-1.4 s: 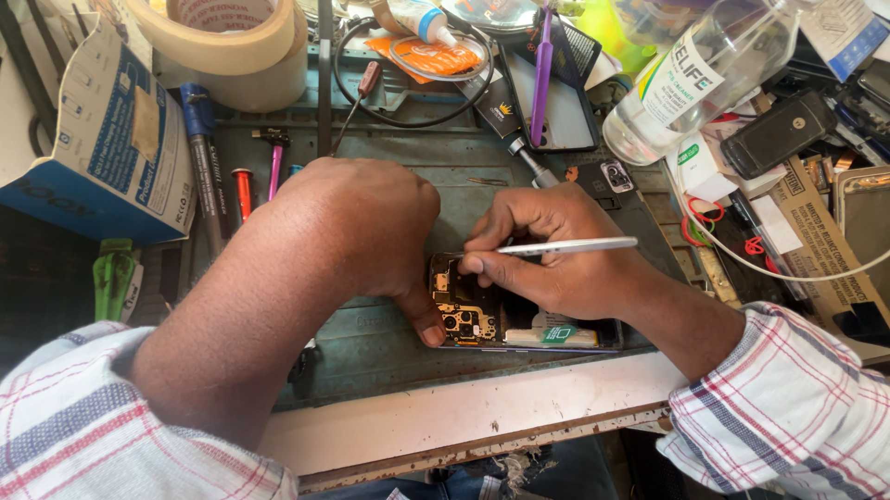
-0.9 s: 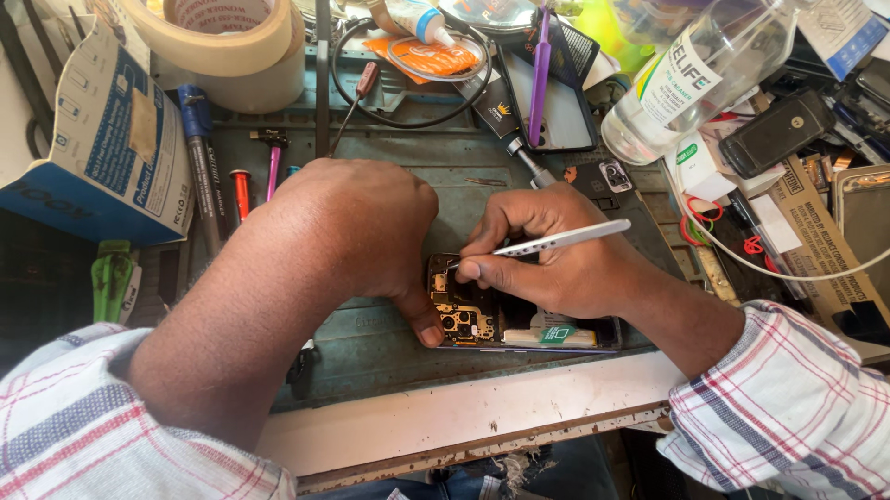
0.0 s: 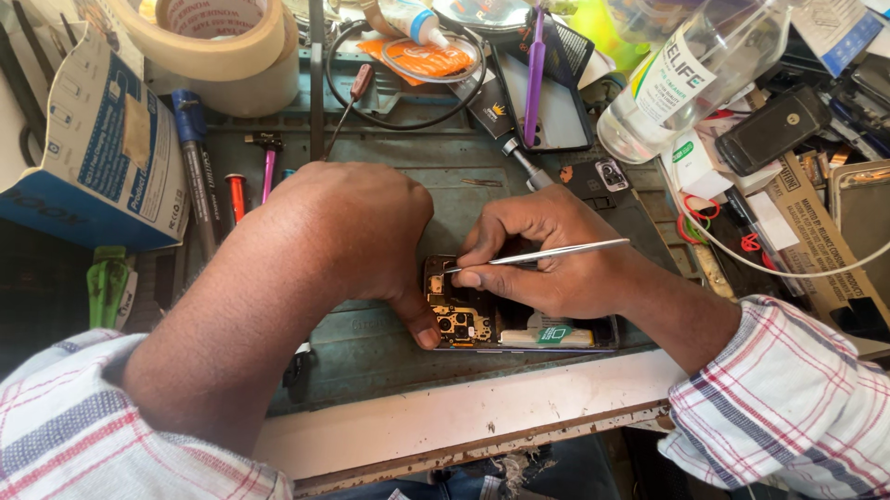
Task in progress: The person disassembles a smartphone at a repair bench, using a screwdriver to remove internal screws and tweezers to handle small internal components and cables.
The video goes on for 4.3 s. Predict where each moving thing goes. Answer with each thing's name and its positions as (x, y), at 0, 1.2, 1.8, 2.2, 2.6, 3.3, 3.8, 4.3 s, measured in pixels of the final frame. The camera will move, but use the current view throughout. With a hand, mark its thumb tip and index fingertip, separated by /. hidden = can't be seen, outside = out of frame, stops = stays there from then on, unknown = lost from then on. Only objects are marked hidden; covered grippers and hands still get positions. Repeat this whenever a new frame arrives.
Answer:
silver metal tweezers: (537, 256) (537, 242) (542, 247) (538, 256) (541, 249) (581, 212) (591, 220) (624, 195)
left hand: (420, 359)/(382, 261) (418, 355)/(382, 260) (421, 355)/(382, 268) (422, 356)/(380, 269) (420, 356)/(381, 264) (463, 202)/(450, 204) (409, 252)/(371, 220) (446, 355)/(458, 243)
right hand: (469, 287)/(486, 276) (465, 261)/(480, 258) (468, 257)/(484, 255) (466, 279)/(482, 270) (470, 263)/(484, 256) (513, 229)/(521, 206) (528, 238)/(527, 212) (569, 197)/(568, 176)

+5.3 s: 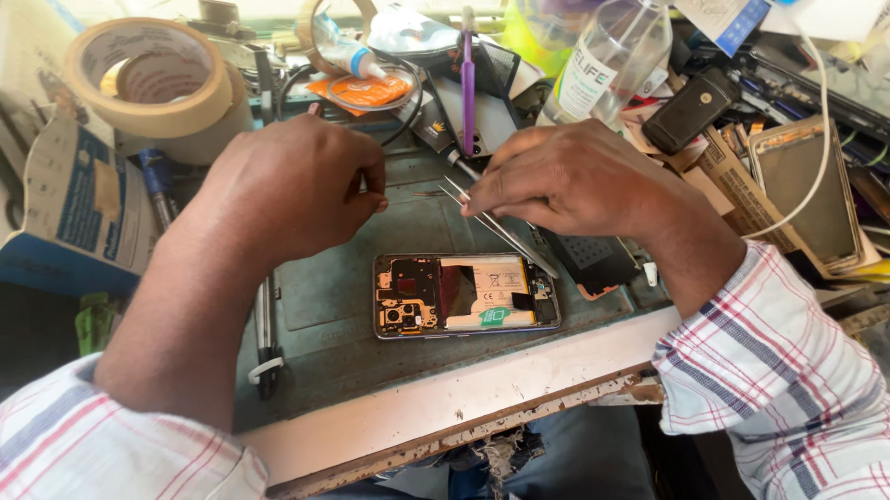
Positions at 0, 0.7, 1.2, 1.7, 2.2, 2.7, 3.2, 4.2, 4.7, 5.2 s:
silver metal tweezers: (503, 232) (568, 189) stops
opened smartphone with exposed battery: (466, 294) (465, 286) (479, 268) (465, 228) (490, 106) (468, 139) (453, 141) (481, 140) stops
clear RELIFE spray bottle: (598, 72) (598, 72) (598, 72) (598, 72) (598, 72) (598, 72) (613, 67) (628, 143) (618, 155) (612, 158)
left hand: (371, 199)/(367, 190) (407, 267)/(379, 227) (392, 310)/(399, 218) (382, 256)/(425, 137) (458, 164)/(464, 129) (463, 143)/(481, 128) (444, 136)/(458, 117) (468, 129)/(477, 86) (462, 130)/(465, 84) (460, 132)/(464, 84)
right hand: (493, 211)/(466, 207) (512, 170)/(506, 146) (576, 109)/(587, 57) (496, 213)/(453, 163) (547, 116)/(535, 35) (671, 25)/outside (583, 83)/outside (586, 147)/outside (579, 159)/(583, 36) (576, 167)/(577, 39)

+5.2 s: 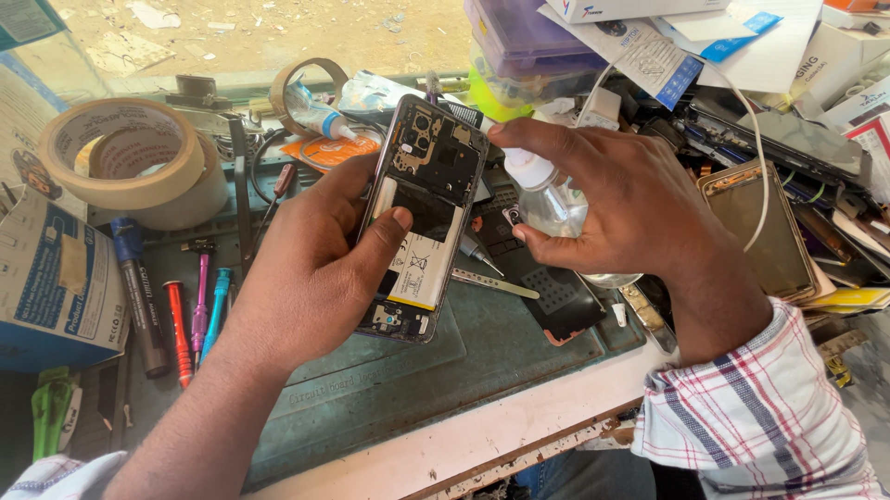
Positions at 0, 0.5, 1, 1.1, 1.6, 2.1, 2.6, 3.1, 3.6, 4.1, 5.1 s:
opened smartphone with exposed battery: (421, 219) (430, 257) (433, 282) (431, 282) (391, 208) (401, 211) (388, 204) (384, 195) (381, 189) (355, 178) (346, 164)
clear RELIFE spray bottle: (565, 211) (571, 216) (552, 228) (559, 219) (547, 232) (531, 250) (531, 257) (527, 280) (530, 283) (525, 291) (511, 329)
left hand: (402, 213)/(406, 166) (422, 248)/(427, 215) (427, 270)/(423, 253) (420, 270)/(425, 246) (375, 200)/(382, 175) (385, 203)/(393, 166) (374, 191)/(383, 165) (368, 183)/(375, 151) (364, 180)/(367, 146) (349, 169)/(336, 132) (372, 176)/(320, 132)
right hand: (521, 232)/(501, 127) (529, 240)/(500, 122) (519, 249)/(479, 154) (521, 242)/(486, 134) (510, 253)/(474, 146) (499, 266)/(460, 175) (495, 272)/(454, 184) (496, 295)/(444, 219) (501, 307)/(447, 220) (495, 310)/(439, 224) (479, 348)/(427, 243)

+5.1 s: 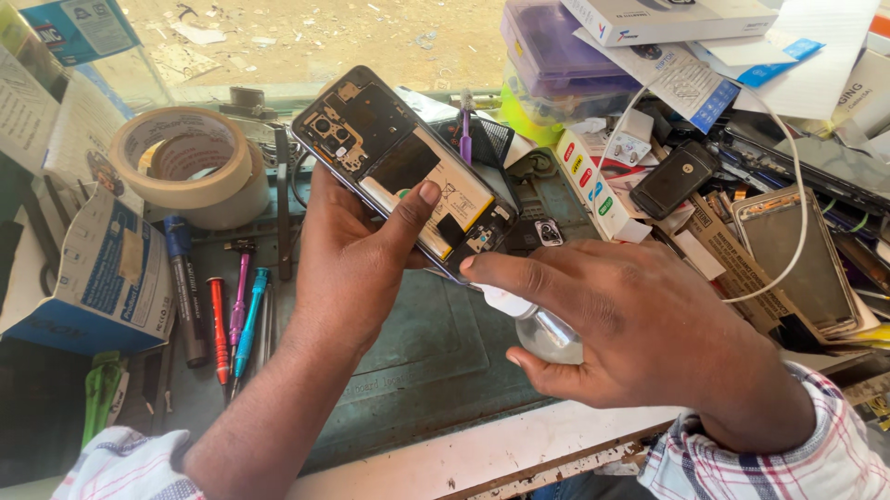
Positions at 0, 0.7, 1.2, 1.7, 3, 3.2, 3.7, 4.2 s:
opened smartphone with exposed battery: (405, 174) (409, 167) (430, 150) (446, 199) (427, 260) stops
clear RELIFE spray bottle: (556, 335) (603, 305) (621, 278) (632, 276) (586, 292) (579, 296) (572, 303) (556, 335)
left hand: (429, 186)/(383, 144) (399, 154)/(421, 148) (412, 188)/(423, 137) (392, 218)/(393, 181) (470, 251)/(427, 242) (472, 253)/(426, 245) (473, 252)/(425, 245) (467, 248)/(423, 238)
right hand: (517, 355)/(476, 251) (558, 337)/(524, 211) (586, 301)/(558, 171) (604, 297)/(558, 181) (531, 309)/(519, 185) (523, 310)/(513, 197) (521, 317)/(502, 209) (512, 356)/(478, 259)

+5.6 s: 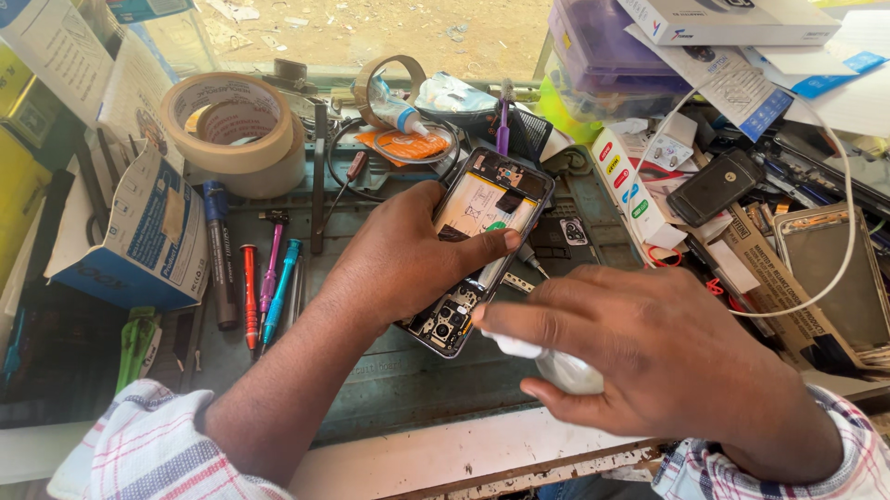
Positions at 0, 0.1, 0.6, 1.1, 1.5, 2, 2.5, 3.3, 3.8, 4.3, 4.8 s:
silver metal tweezers: (519, 283) (519, 283) (519, 283) (519, 283) (519, 283) (502, 274) (571, 241) (582, 242) (667, 242) (629, 294) (526, 264)
opened smartphone with exposed battery: (476, 251) (476, 253) (440, 365) (430, 362) (437, 348) (436, 349) (459, 349) stops
clear RELIFE spray bottle: (574, 369) (581, 356) (750, 173) (640, 142) stops
left hand: (517, 246)/(455, 227) (515, 246)/(457, 229) (503, 396)/(484, 328) (489, 395)/(485, 320) (490, 379)/(472, 310) (476, 378)/(477, 309) outside/(542, 456) (395, 340)/(384, 292) (383, 244)/(374, 242) (403, 253)/(403, 253) (354, 308)/(315, 260)
right hand: (536, 386)/(489, 307) (541, 374)/(495, 282) (745, 149)/(880, 67) (629, 134)/(760, 42) (712, 116)/(774, 80) (524, 283)/(512, 249) (540, 254)/(527, 210) (585, 242)/(573, 181) (597, 265)/(573, 243) (580, 304)/(574, 284) (486, 290)/(484, 270)

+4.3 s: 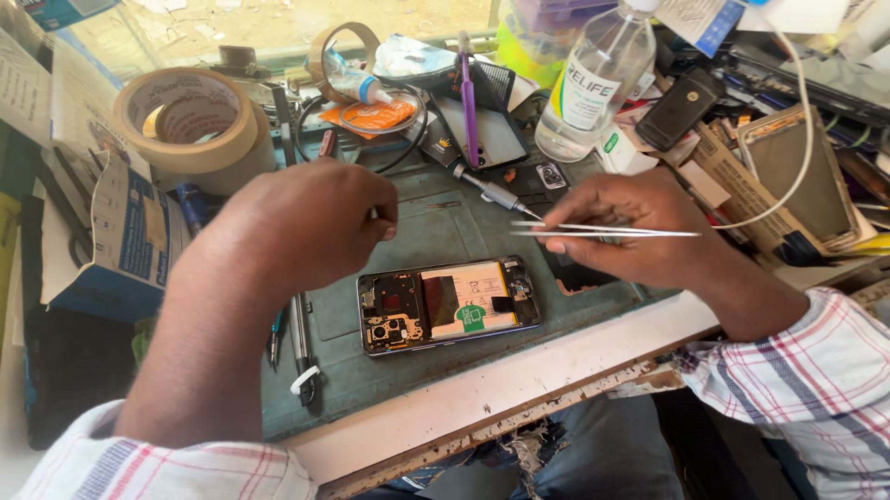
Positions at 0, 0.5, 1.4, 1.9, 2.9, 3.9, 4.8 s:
silver metal tweezers: (606, 231) (501, 220) (453, 275) (426, 286) (435, 279) (475, 271) (474, 265)
left hand: (378, 224)/(379, 225) (340, 286)/(294, 247) (333, 309)/(274, 297) (334, 308)/(276, 297) (335, 310)/(279, 298) (363, 342)/(330, 286) (362, 342)/(320, 311)
right hand: (558, 246)/(549, 227) (465, 248)/(460, 228) (421, 292)/(428, 276) (397, 300)/(398, 286) (395, 297)/(408, 284) (429, 293)/(441, 278) (435, 289)/(443, 275)

